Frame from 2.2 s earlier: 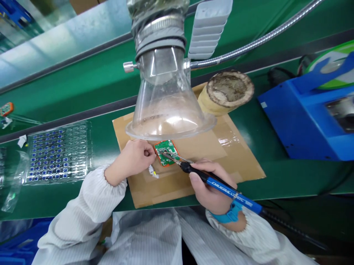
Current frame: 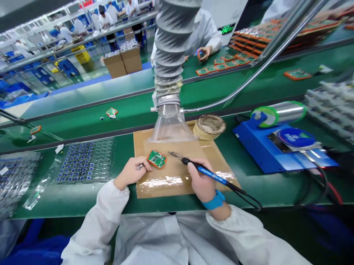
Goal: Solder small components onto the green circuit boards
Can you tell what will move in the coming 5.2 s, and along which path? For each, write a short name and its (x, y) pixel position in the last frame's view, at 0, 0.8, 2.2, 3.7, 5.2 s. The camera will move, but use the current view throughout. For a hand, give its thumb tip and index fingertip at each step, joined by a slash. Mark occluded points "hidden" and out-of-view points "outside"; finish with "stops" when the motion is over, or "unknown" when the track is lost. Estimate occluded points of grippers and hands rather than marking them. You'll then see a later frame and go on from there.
blue soldering iron: (206, 171) (183, 176) (191, 169) (202, 181) (209, 179)
green circuit board with orange rim: (157, 159) (168, 164) (169, 159) (173, 168) (173, 171)
left hand: (144, 167)/(148, 170) (87, 168)/(89, 168) (170, 166)/(169, 169) (162, 160)/(161, 165) (162, 160)/(162, 164)
right hand: (187, 161)/(187, 161) (172, 169)/(174, 160) (172, 163)/(177, 156) (185, 174)/(185, 170) (189, 173)/(191, 169)

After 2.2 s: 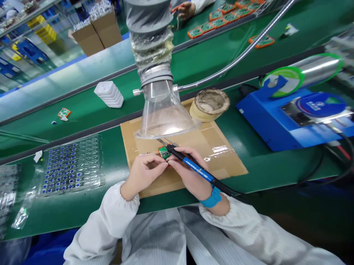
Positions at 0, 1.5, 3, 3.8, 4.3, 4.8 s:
blue soldering iron: (194, 166) (208, 178) (216, 175) (226, 173) (244, 163) (247, 152)
green circuit board with orange rim: (165, 152) (171, 159) (171, 159) (163, 159) (162, 157) (108, 106)
small blue wired component: hidden (152, 161) (151, 161) (139, 160) (139, 160) (110, 139)
left hand: (168, 163)/(167, 166) (158, 155)/(158, 162) (158, 155)/(158, 160) (155, 155)/(152, 159) (154, 155)/(151, 160) (114, 98)/(112, 97)
right hand: (169, 161)/(175, 151) (185, 170)/(186, 166) (191, 168)/(192, 164) (201, 165)/(202, 161) (219, 151)/(223, 146) (225, 142)/(231, 131)

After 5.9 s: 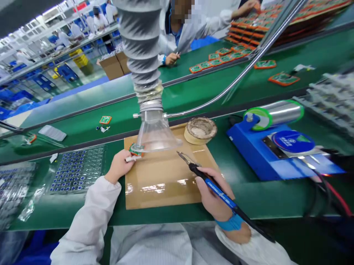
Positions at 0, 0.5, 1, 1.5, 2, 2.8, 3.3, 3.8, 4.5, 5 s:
blue soldering iron: (213, 186) (178, 186) (178, 184) (177, 186) (183, 184) (185, 178) (191, 186) (190, 186) (189, 186) (192, 188)
green circuit board with orange rim: (137, 149) (148, 170) (149, 168) (151, 164) (150, 162) (153, 158) stops
small blue wired component: hidden hidden hidden (104, 167) (150, 176) (143, 170) (148, 165) stops
left hand: (135, 158)/(130, 163) (130, 177)/(138, 171) (78, 184)/(81, 182) (98, 169)/(98, 171) (155, 168)/(152, 170) (153, 168)/(153, 173) (152, 165)/(153, 171) stops
right hand: (198, 176)/(198, 170) (167, 180)/(166, 169) (169, 182)/(167, 170) (169, 179)/(167, 168) (168, 174)/(170, 164) (166, 168)/(170, 162) (175, 178)/(175, 175) stops

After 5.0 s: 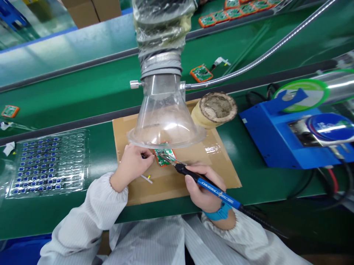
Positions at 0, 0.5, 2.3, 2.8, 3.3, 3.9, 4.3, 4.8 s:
blue soldering iron: (210, 188) (233, 188) (227, 189) (232, 187) (234, 188) (195, 185) (165, 187) (186, 186)
green circuit board with orange rim: (165, 155) (164, 157) outside stops
green circuit board with orange rim: (201, 74) (201, 74) hidden hidden hidden (146, 159) (146, 160) (160, 164)
small blue wired component: (144, 155) (140, 159) (93, 151) hidden hidden (90, 154) (90, 153) (142, 172)
left hand: (151, 156)/(151, 164) (147, 159)/(146, 164) (88, 127)/(85, 136) unknown
right hand: (186, 175)/(186, 171) (204, 173)/(205, 168) (202, 176)/(202, 173) (207, 172)/(208, 168) (207, 174)/(210, 169) (177, 177)/(176, 163) (155, 179)/(150, 165) (169, 176)/(169, 162)

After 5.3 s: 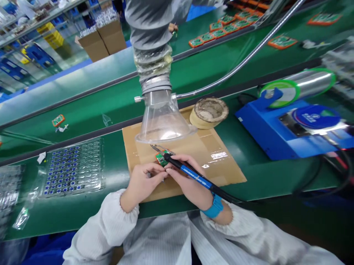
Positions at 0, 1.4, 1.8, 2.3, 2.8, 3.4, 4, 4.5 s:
blue soldering iron: (192, 173) (194, 175) (213, 180) (205, 181) (204, 182) (203, 183) (209, 185) (213, 183)
green circuit board with orange rim: (164, 158) (165, 161) (168, 163) (170, 164) stops
small blue wired component: (149, 174) (146, 171) hidden hidden hidden (155, 182) (155, 183) (131, 156)
left hand: (169, 173)/(166, 175) (158, 165)/(158, 170) (156, 163)/(156, 168) stops
right hand: (168, 168)/(172, 160) (171, 165)/(174, 159) (190, 173)/(189, 169) (184, 173)/(183, 170) (183, 175)/(182, 172) (183, 175)/(183, 172) (185, 176)/(185, 172) (190, 173)/(189, 170)

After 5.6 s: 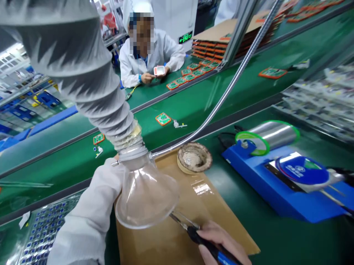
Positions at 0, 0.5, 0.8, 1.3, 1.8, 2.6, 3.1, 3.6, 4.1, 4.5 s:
blue soldering iron: (218, 254) (203, 257) (195, 259) (183, 262) (178, 256) (186, 264) outside outside outside (186, 260)
green circuit board with orange rim: (163, 119) (153, 124) (119, 167) (136, 264) outside outside outside outside (144, 260) (146, 252)
small blue wired component: hidden hidden hidden hidden hidden (83, 251) (102, 249) (122, 248) (143, 246) (141, 231)

